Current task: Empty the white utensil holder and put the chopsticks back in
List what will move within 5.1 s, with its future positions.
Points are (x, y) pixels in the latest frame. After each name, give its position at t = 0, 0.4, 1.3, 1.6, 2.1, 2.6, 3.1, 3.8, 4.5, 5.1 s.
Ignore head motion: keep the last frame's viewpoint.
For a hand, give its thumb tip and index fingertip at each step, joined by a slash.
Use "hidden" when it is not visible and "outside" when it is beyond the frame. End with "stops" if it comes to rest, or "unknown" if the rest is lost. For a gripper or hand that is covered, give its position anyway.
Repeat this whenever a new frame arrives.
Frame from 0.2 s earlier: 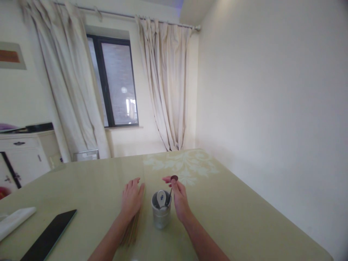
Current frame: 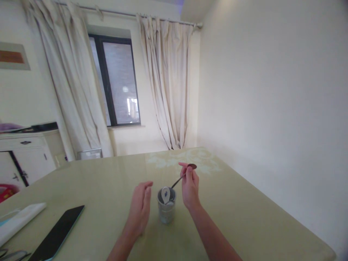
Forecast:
long metal spoon: (182, 177) (146, 184) (141, 206) stops
long metal spoon: hidden (173, 201) (172, 189) (135, 166) (133, 202) (132, 200) (131, 195) stops
white ceramic spoon: (166, 196) (166, 196) (166, 196) (166, 196) (165, 194) (140, 171) (130, 195) (126, 195) (123, 198) (123, 198)
left hand: (149, 189)/(152, 185) (171, 204)/(172, 201) (169, 189)/(174, 191) (136, 162)/(142, 168) (133, 195)/(133, 199) (141, 173)/(143, 177) (128, 195)/(129, 199) (128, 193)/(127, 191) (139, 198)/(143, 201) (141, 196)/(144, 198)
right hand: (189, 165)/(177, 164) (143, 171)/(148, 171) (150, 171)/(153, 172) (163, 178)/(165, 177) (167, 184)/(164, 184) (146, 164)/(145, 166) (172, 191)/(170, 184) (169, 193)/(166, 187) (153, 196)/(148, 194) (154, 197)/(149, 197)

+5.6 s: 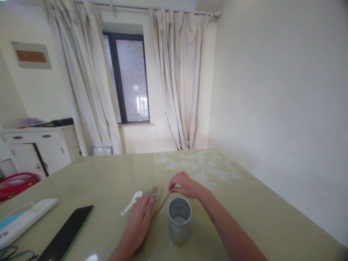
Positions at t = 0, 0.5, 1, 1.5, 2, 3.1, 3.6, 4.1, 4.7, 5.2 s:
bunch of wooden chopsticks: (152, 203) (152, 203) (152, 203) (152, 203) (152, 203) (152, 203) (152, 203) (167, 202) (188, 201) (192, 205)
wooden chopstick: (163, 204) (164, 192) (181, 192) stops
wooden chopstick: hidden (167, 215) (167, 215) (167, 215) (162, 197) (180, 188) (169, 190) (166, 195) (168, 203) (172, 198)
wooden chopstick: hidden hidden hidden hidden hidden hidden hidden hidden (189, 198) (212, 167)
left hand: (152, 199)/(157, 199) (153, 210)/(158, 212) (163, 218)/(160, 223) (157, 210)/(158, 218) (155, 212)/(155, 220) (171, 191)/(172, 196) (173, 201)/(171, 189) (175, 207)/(173, 194) (172, 204)/(175, 192) (171, 203)/(175, 193)
right hand: (168, 190)/(168, 193) (167, 180)/(168, 187) (179, 164)/(183, 176) (182, 161)/(177, 184) (168, 189)/(162, 182) (156, 200)/(155, 197) unknown

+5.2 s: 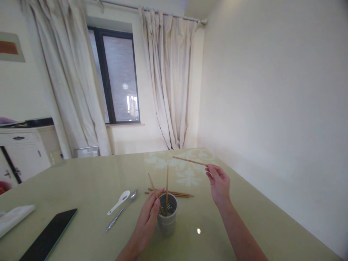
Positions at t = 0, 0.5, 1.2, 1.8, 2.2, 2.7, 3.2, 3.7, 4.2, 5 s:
wooden chopstick: (195, 162) hidden (184, 196) (180, 191) stops
wooden chopstick: hidden hidden hidden hidden hidden (157, 195) (145, 187) (90, 181) (84, 215) (150, 193)
left hand: (157, 199)/(162, 190) (148, 194)/(156, 189) (152, 201)/(154, 192) (143, 199)/(146, 201) (142, 199)/(146, 200) (135, 200)/(143, 194) (124, 192)/(129, 187) (132, 187)/(128, 184) (134, 209)/(139, 208) (161, 202)/(164, 208)
right hand: (209, 166)/(206, 167) (194, 176)/(191, 173) (185, 181)/(181, 186) (184, 190)/(182, 192) (186, 187)/(183, 192) (184, 192)/(183, 193) (184, 191)/(183, 192) (183, 191)/(182, 192) (183, 195)/(182, 193) (183, 190)/(182, 191)

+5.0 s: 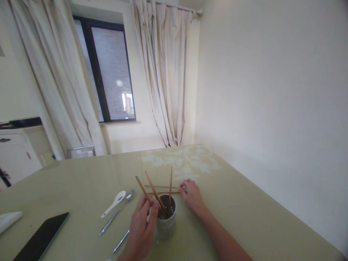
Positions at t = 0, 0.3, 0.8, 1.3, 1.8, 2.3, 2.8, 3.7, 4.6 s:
long metal spoon: (125, 237) (125, 237) (125, 237) hidden hidden hidden hidden hidden (157, 198)
wooden chopstick: (165, 187) (193, 172) (181, 191) (179, 192) (179, 192) (179, 192) (179, 192) hidden hidden
wooden chopstick: (165, 193) (165, 193) (165, 193) (165, 193) (173, 190) (169, 183) (199, 174) (173, 189) (172, 188)
left hand: (158, 202)/(161, 207) (153, 202)/(159, 212) (148, 204)/(155, 199) (151, 205)/(158, 195) (151, 201)/(154, 201) (151, 201)/(156, 200) (153, 204)/(159, 201) unknown
right hand: (180, 187)/(180, 189) (208, 164)/(206, 168) (187, 176)/(186, 179) (197, 176)/(185, 185) (190, 177)/(181, 188) (177, 180)/(173, 190) (199, 167)/(195, 169) (168, 194)/(166, 192) (173, 193)/(178, 200)

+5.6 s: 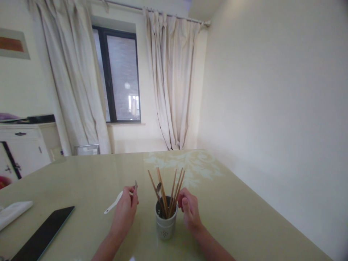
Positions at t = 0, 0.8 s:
long metal spoon: (135, 190) (149, 202)
left hand: (136, 190)/(135, 194) (144, 207)/(142, 194)

